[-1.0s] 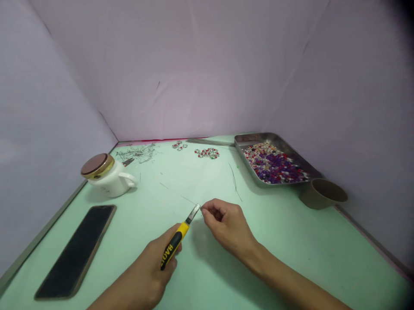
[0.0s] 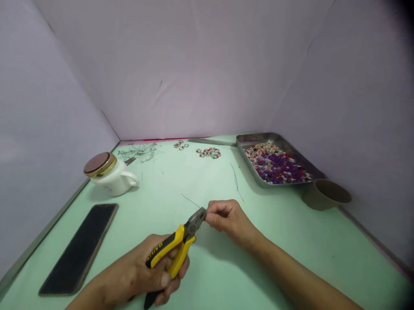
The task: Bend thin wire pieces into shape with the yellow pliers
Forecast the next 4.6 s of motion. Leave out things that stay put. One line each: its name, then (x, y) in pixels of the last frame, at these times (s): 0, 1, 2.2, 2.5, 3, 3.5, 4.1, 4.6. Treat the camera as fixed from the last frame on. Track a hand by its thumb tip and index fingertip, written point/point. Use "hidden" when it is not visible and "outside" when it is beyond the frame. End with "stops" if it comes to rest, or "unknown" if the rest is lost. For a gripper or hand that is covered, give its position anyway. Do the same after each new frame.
yellow and black pliers: (180, 243) (178, 234) (176, 224) (175, 224) (175, 234) (174, 224) (173, 224) (175, 231)
thin dark wire: (197, 205) (194, 202) (188, 196) (186, 195) (193, 201) (185, 196) (186, 195) (189, 199)
left hand: (175, 283)/(182, 270) (180, 265)/(182, 261) (162, 245)/(181, 214) (166, 245)/(180, 224) (177, 268)/(181, 258) (168, 246)/(181, 228) (175, 248)/(182, 241) (175, 257)/(183, 251)
right hand: (204, 216)/(208, 224) (202, 214)/(206, 221) (204, 208)/(207, 213) (205, 207)/(208, 212) (204, 211)/(209, 214) stops

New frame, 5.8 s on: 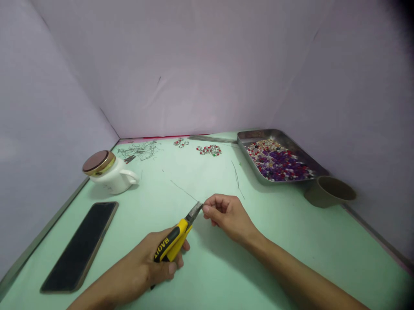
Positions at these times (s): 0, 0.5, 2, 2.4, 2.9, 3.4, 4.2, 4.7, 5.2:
yellow and black pliers: (179, 232) (174, 230) (168, 220) (179, 233) stops
thin dark wire: (194, 199) (198, 193) (217, 194) (206, 196) (199, 202) (193, 207) (196, 199) stops
left hand: (176, 273)/(187, 252) (171, 267)/(188, 235) (160, 259)/(180, 230) (158, 279)/(189, 245) (158, 279)/(178, 258) (163, 277)/(187, 251) (164, 278)/(187, 253) (164, 272)/(186, 250) (185, 253)/(189, 250)
right hand: (203, 208)/(205, 213) (207, 197)/(209, 203) (216, 189)/(218, 187) (204, 205)/(208, 206) (205, 211)/(209, 214) (203, 211)/(208, 215) (204, 208)/(207, 212) stops

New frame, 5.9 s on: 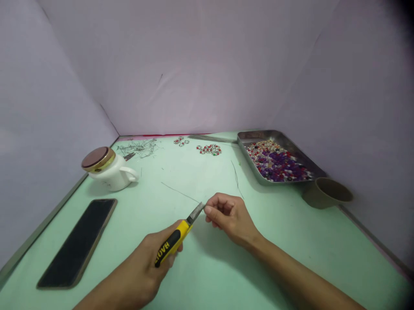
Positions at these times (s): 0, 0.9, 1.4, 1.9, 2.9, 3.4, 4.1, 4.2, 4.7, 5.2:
yellow and black pliers: (179, 232) (178, 232) (179, 227) (177, 236) (176, 241) (160, 208) (185, 256) (180, 255) (164, 258) (161, 240)
thin dark wire: (193, 200) (193, 199) (193, 200) (195, 202) (205, 208) (204, 200) (208, 195) (215, 191) (223, 206) (204, 232)
left hand: (182, 251)/(187, 248) (182, 256)/(186, 253) (159, 251)/(183, 215) (180, 269)/(182, 263) (162, 278)/(184, 251) (161, 232)/(170, 217) (159, 300)/(184, 280) (161, 295)/(183, 275) (167, 284)/(178, 264) (172, 251)/(174, 247)
right hand: (205, 209)/(207, 214) (203, 208)/(207, 212) (205, 210)/(207, 214) (204, 210)/(209, 214) (207, 212)/(210, 214) (208, 205)/(212, 209) (205, 206)/(206, 213) (211, 201)/(211, 208) (214, 221)/(212, 221) (201, 256)/(203, 258)

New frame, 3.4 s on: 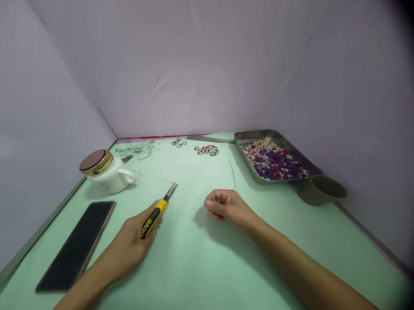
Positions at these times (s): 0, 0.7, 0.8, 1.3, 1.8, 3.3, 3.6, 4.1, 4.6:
yellow and black pliers: (158, 208) (183, 256) (178, 254) (162, 257) (159, 240) (157, 245) (141, 220) (176, 218) (179, 222)
thin dark wire: (202, 200) (206, 195) (212, 191) (220, 205) (201, 231) (213, 183) (214, 183) (217, 185) (215, 190)
left hand: (159, 232)/(169, 218) (158, 299)/(183, 279) (159, 294)/(181, 274) (165, 282)/(176, 262) (170, 250)/(172, 247) (166, 250)/(173, 240) (153, 233)/(155, 216) (181, 227)/(184, 225) (183, 240)/(187, 231)
right hand: (206, 205)/(209, 209) (202, 206)/(203, 213) (208, 200)/(208, 207) (211, 220)/(210, 221) (199, 255)/(201, 257) (203, 197)/(202, 192) (203, 193)/(205, 194) (203, 196)/(205, 198) (202, 198)/(201, 200)

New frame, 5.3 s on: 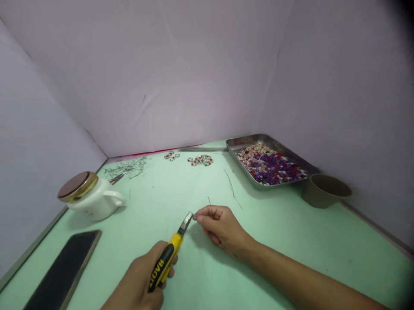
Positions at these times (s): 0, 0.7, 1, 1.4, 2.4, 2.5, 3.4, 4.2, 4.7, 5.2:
yellow and black pliers: (171, 248) (172, 239) (172, 235) (175, 254) (174, 258) (174, 257) (157, 242) (169, 254) stops
left hand: (154, 297)/(170, 273) (146, 274)/(171, 257) (152, 270)/(170, 243) (183, 260)/(185, 263) (161, 307)/(176, 285) outside/(175, 284) (147, 285)/(162, 255) (159, 301)/(175, 272) (159, 302)/(176, 280) outside/(176, 282)
right hand: (196, 219)/(197, 220) (196, 217)/(198, 220) (198, 211)/(199, 213) (198, 218)/(203, 221) (200, 226)/(199, 232) (200, 224)/(200, 230) (198, 220)/(204, 229) (198, 220)/(197, 221) stops

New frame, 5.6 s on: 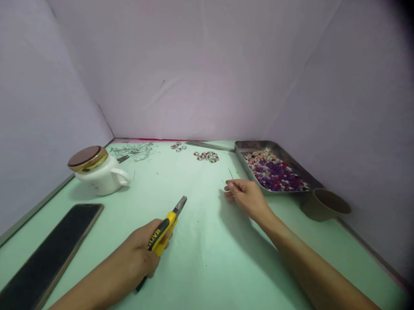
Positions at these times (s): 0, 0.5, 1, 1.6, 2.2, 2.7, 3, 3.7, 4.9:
yellow and black pliers: (164, 227) (165, 227) (170, 231) (172, 231) (172, 230) (172, 233) (173, 234) (173, 234) (171, 230)
thin dark wire: (232, 177) (228, 195) stops
left hand: (147, 268)/(163, 245) (147, 271)/(164, 246) (147, 273)/(165, 250) (151, 272)/(171, 254) (153, 269)/(175, 251) (157, 270)/(173, 254) (157, 276)/(172, 257) (156, 275)/(175, 256) (148, 265)/(167, 253)
right hand: (227, 186)/(224, 188) (214, 191)/(204, 203) (201, 209)/(193, 210) (201, 211)/(191, 213) (201, 210)/(191, 214) (206, 221)/(197, 212) (209, 219)/(199, 211) (211, 219)/(199, 209) (203, 210)/(198, 217)

